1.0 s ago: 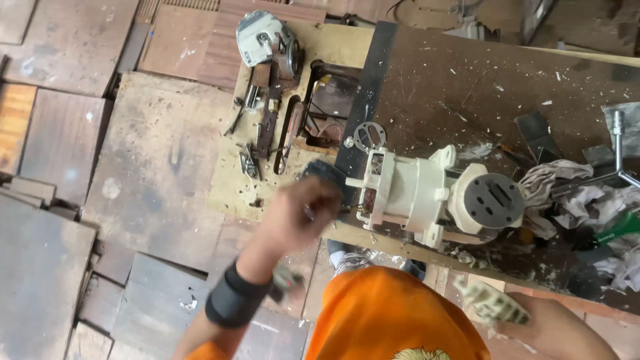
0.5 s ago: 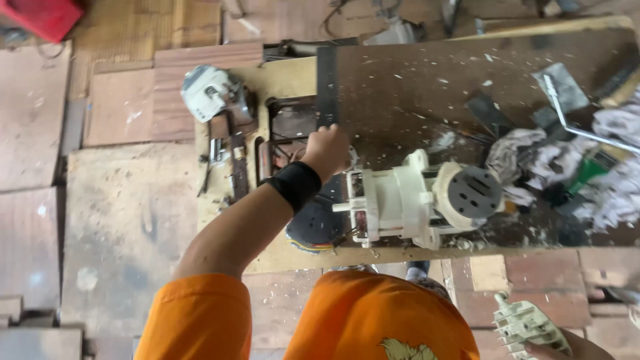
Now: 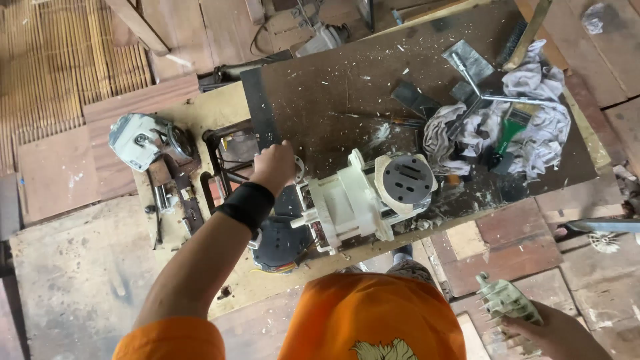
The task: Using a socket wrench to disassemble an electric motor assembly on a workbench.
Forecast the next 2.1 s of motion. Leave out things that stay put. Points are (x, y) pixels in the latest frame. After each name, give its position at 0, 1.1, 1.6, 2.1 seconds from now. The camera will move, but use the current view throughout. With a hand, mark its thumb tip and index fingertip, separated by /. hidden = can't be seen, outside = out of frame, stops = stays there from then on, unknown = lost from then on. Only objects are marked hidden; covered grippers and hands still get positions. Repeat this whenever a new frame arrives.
cream ribbed plastic cover: (508, 302) (472, 192) (468, 184) (468, 182)
round slotted gasket: (295, 170) (428, 173) stops
left hand: (294, 169)/(283, 152) (414, 209)/(422, 194) (414, 206)/(416, 186) (426, 201)/(388, 155)
right hand: (508, 319)/(515, 314) (478, 208)/(478, 190) (476, 199)/(474, 179) (475, 189)/(474, 156)

